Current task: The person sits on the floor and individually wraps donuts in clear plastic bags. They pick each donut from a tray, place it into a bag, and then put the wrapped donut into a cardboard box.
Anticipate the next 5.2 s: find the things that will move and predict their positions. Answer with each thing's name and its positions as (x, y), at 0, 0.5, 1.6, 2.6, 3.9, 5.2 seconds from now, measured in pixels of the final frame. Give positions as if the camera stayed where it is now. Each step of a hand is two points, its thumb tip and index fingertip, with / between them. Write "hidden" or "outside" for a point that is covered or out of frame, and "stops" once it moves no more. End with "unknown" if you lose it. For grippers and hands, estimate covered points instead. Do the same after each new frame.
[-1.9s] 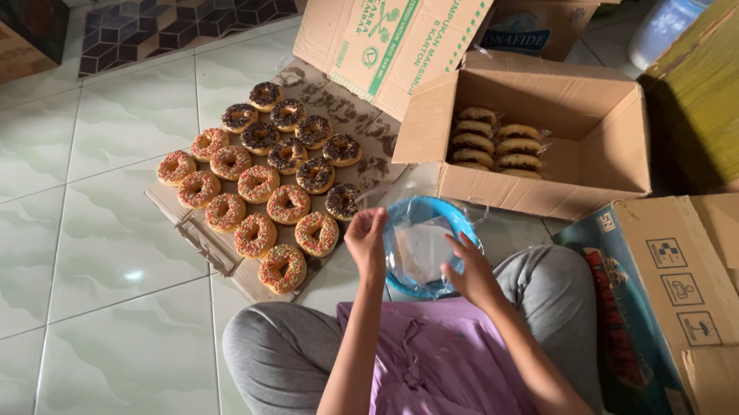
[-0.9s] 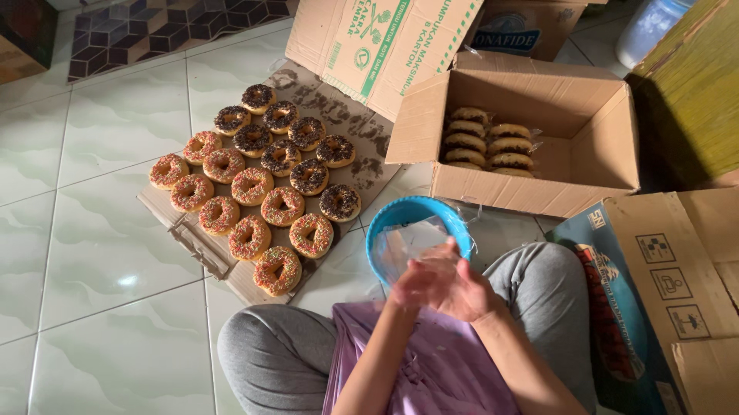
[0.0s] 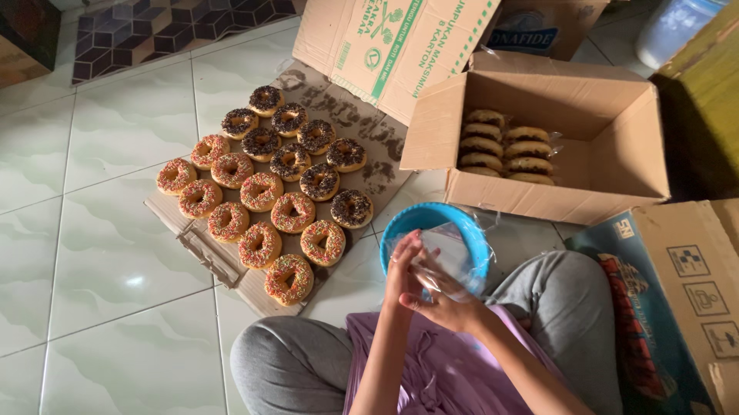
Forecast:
chocolate sprinkle donut: (351, 209) (351, 209) (451, 235) (464, 239) (427, 226) (470, 256)
clear plastic bag: (436, 274) (304, 232) (412, 227) (466, 241) (429, 233) (468, 249)
left hand: (411, 241)/(416, 230) (259, 245)/(289, 232) (379, 230)/(378, 201) (425, 237)/(457, 230) (387, 222)/(437, 209) (431, 231)/(438, 237)
right hand: (405, 300)/(411, 254) (362, 231)/(350, 176) (456, 261)/(480, 201) (467, 266)/(516, 228) (438, 287)/(439, 274) (491, 221)/(493, 222)

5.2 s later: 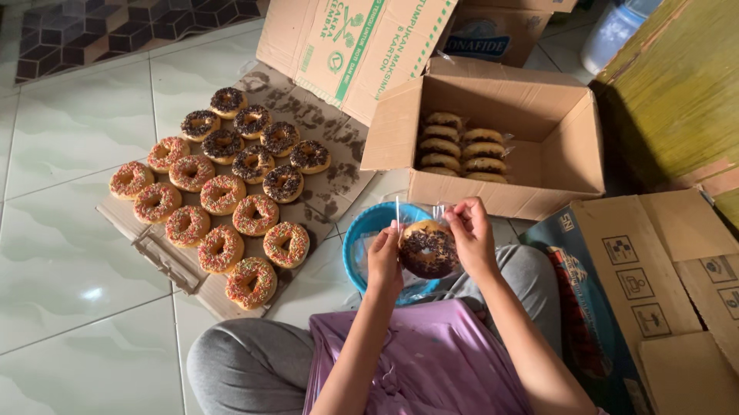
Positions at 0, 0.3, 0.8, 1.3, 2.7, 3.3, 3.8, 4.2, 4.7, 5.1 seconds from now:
chocolate sprinkle donut: (428, 249) (436, 251) (426, 235) (420, 237) (483, 126) stops
clear plastic bag: (426, 242) (435, 246) (426, 233) (421, 232) (483, 126) (482, 130) (488, 129) stops
clear plastic bag: hidden hidden hidden hidden hidden hidden (414, 227) (414, 240) (429, 232) (454, 231)
left hand: (394, 228)/(401, 233) (405, 223)/(408, 222) (394, 213)/(392, 215) (380, 211)/(378, 216) (403, 262)/(400, 241) (403, 264)/(400, 243) (406, 241)/(403, 237) (393, 251)/(381, 217) (398, 272)/(393, 256) (399, 260)/(385, 235)
right hand: (447, 216)/(449, 217) (459, 225)/(452, 228) (466, 229)/(461, 218) (468, 226)/(459, 214) (497, 119)/(491, 115) (502, 136)/(494, 136) (432, 212)/(439, 205) (432, 240)/(440, 238) (456, 239)/(457, 238) (490, 227)/(482, 220)

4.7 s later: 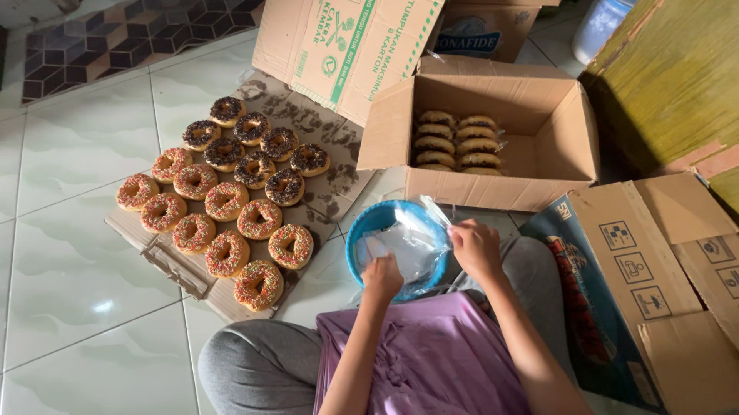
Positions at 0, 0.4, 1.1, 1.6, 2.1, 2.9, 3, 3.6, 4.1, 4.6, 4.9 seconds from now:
chocolate sprinkle donut: (309, 159) (309, 159) (309, 159) (309, 159) (309, 159) (309, 159) (309, 159) (309, 159) (312, 160) (372, 221) (393, 237)
clear plastic bag: (425, 226) (450, 224) (417, 226) (405, 250) (389, 258) (392, 274) (395, 271) (316, 253) (324, 251) (315, 224) (345, 238)
left hand: (397, 268)/(391, 252) (398, 255)/(383, 232) (390, 225)/(392, 219) (395, 232)/(397, 229) (403, 239)/(410, 236) (362, 234)/(365, 223) (371, 237)/(363, 228) (281, 238)/(286, 233) (287, 232)/(300, 232) (272, 230)/(284, 231) (311, 230)/(325, 223)
right hand: (452, 232)/(452, 231) (484, 218)/(476, 212) (447, 215)/(460, 190) (421, 240)/(414, 241) (411, 267)/(389, 271) (360, 291)/(362, 237) (354, 303)/(365, 243) (362, 223)/(361, 216) (311, 174)/(329, 143) (382, 239)/(403, 199) (399, 257)/(428, 213)

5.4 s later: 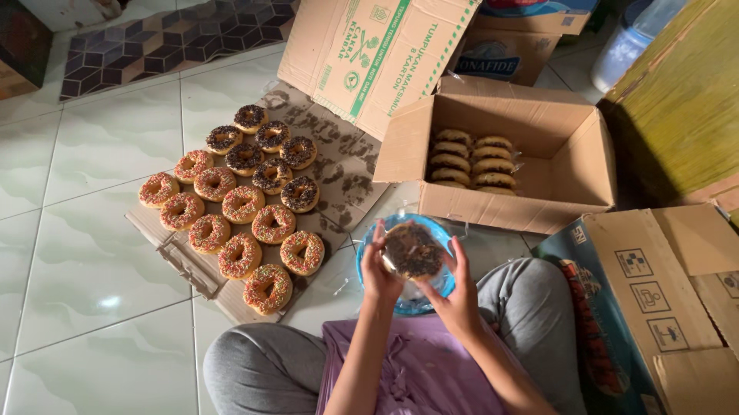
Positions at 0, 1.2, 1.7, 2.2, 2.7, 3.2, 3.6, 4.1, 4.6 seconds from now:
chocolate sprinkle donut: (411, 250) (408, 243) (406, 245) (400, 241) (380, 231) (423, 259) (434, 266) (428, 250) (429, 246)
clear plastic bag: (410, 247) (410, 249) (407, 252) (400, 248) (380, 237) (421, 258) (433, 259) (427, 250) (429, 245)
left hand: (383, 246)/(385, 221) (368, 235)/(410, 228) (375, 229)/(401, 229) (371, 229)/(399, 226) (351, 229)/(379, 217) (391, 244)/(393, 240) (408, 239)/(412, 238) (398, 222)/(398, 226) (399, 223)/(397, 228)
right hand: (418, 280)/(456, 236) (425, 281)/(419, 274) (402, 318)/(408, 312) (397, 288)/(402, 285) (421, 264)/(426, 251) (434, 239)/(436, 239) (457, 243)/(447, 245) (464, 244)/(459, 242) (460, 230)/(461, 231)

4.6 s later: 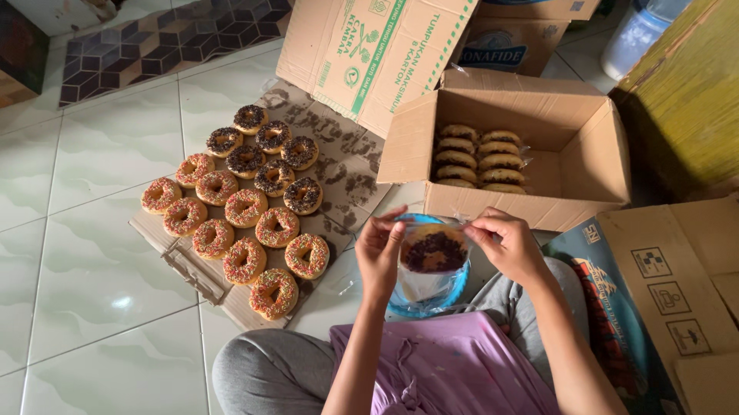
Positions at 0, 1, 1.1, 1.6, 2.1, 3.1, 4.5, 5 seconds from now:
chocolate sprinkle donut: (433, 249) (494, 190) (525, 169) hidden hidden hidden hidden hidden
clear plastic bag: (433, 246) (485, 191) (518, 169) hidden hidden hidden hidden hidden
clear plastic bag: hidden hidden hidden hidden (413, 249) (400, 261) (416, 267) (415, 273)
left hand: (401, 224)/(400, 230) (397, 226)/(380, 221) (397, 228)/(385, 222) (418, 286)/(412, 252) (387, 238)/(387, 238) (369, 252)/(364, 256) (389, 236)/(392, 243) (404, 261)/(397, 244)
right hand: (464, 229)/(465, 230) (482, 204)/(490, 192) (515, 180)/(529, 168) (549, 207)/(547, 200) (483, 222)/(479, 223) (403, 272)/(404, 264) (430, 250)/(427, 243) (434, 260)/(423, 252)

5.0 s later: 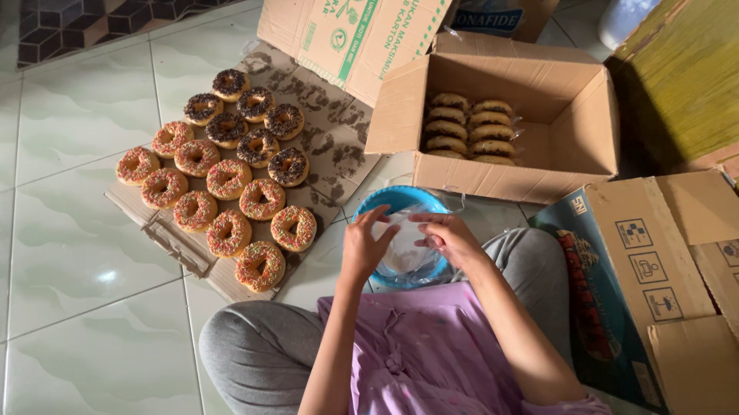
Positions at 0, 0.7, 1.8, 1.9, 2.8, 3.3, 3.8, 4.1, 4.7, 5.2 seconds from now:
chocolate sprinkle donut: (288, 167) (288, 167) (288, 167) (288, 167) (300, 161) (376, 196) (417, 208) (417, 214) (410, 215) (360, 204)
clear plastic bag: (404, 240) (392, 244) (335, 224) (322, 224) (295, 234) (307, 199) (364, 200) (394, 206) (407, 214) (365, 212)
left hand: (393, 228)/(385, 211) (368, 237)/(365, 233) (306, 218)/(314, 215) (292, 221)/(300, 212) (261, 233)/(271, 226) (266, 204)/(278, 194) (321, 196)/(326, 188) (364, 199)/(341, 179) (388, 217)/(384, 193) (364, 219)/(359, 197)
right hand: (423, 227)/(412, 219) (418, 250)/(380, 251) (396, 247)/(384, 231) (394, 248)/(382, 228) (307, 173)/(315, 168) (411, 204)/(401, 185) (450, 218)/(439, 199) (447, 228)/(440, 199) (415, 246)/(439, 210) (416, 234)/(418, 216)

